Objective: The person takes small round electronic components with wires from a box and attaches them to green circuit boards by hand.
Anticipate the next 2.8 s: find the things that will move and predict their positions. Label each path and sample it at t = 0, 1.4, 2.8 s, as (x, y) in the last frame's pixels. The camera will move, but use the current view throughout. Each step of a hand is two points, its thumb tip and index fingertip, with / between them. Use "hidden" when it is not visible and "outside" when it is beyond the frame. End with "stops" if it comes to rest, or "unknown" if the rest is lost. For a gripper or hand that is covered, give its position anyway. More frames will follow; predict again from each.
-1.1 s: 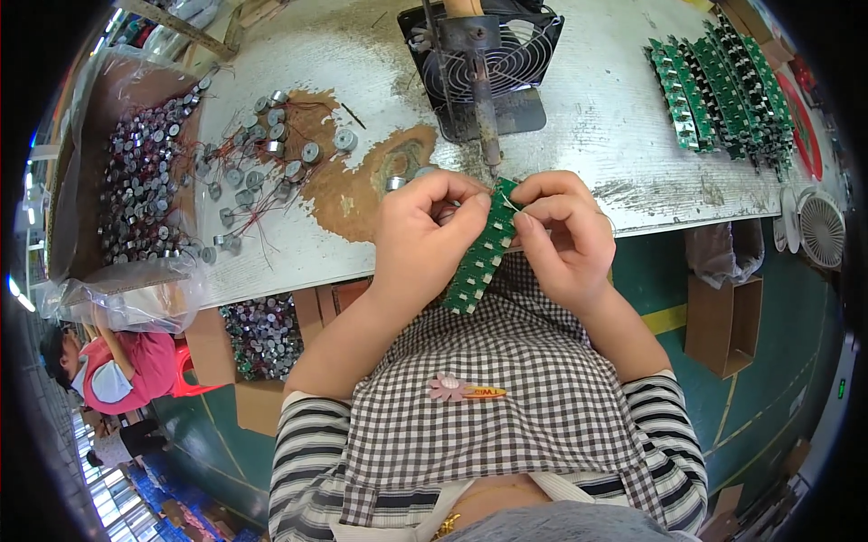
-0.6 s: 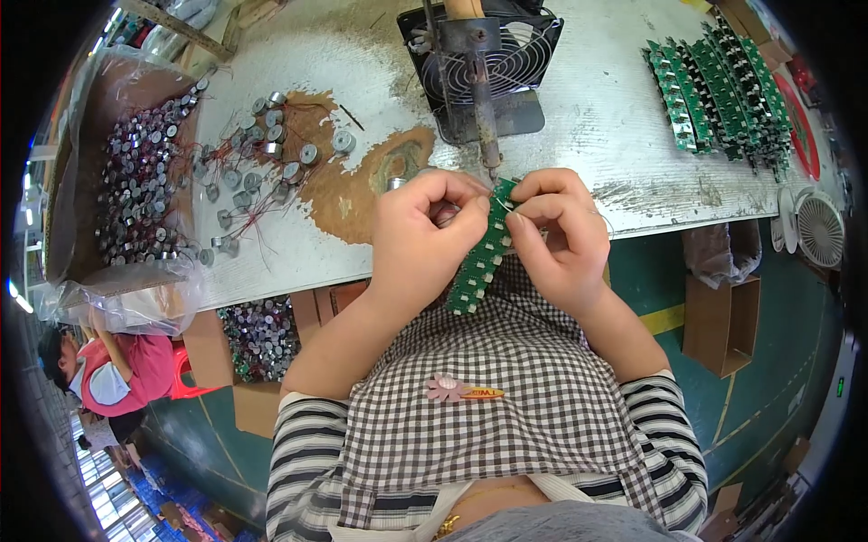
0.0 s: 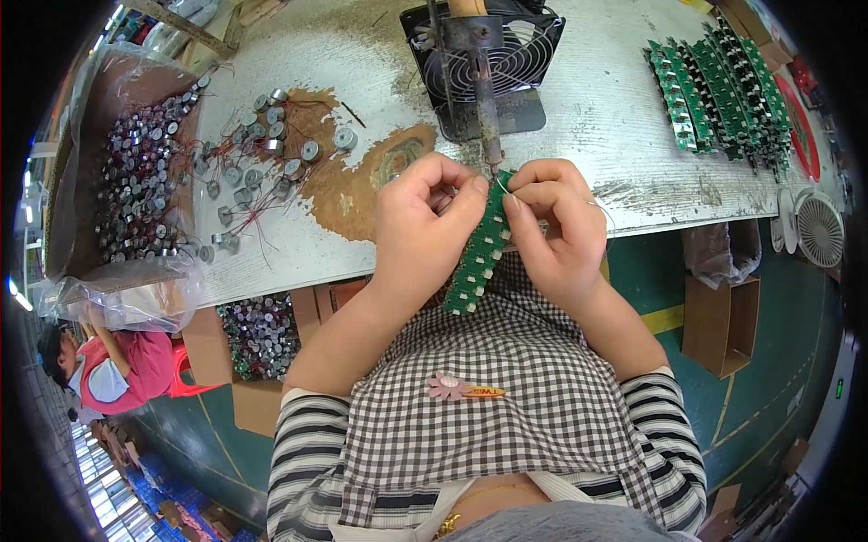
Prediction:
green circuit board strip: (481, 245) (394, 252) (329, 232)
left hand: (480, 181)/(475, 188) (337, 214)/(355, 221) (299, 195)/(313, 197)
right hand: (511, 201)/(519, 199) (405, 247)/(402, 234) (332, 226)/(339, 226)

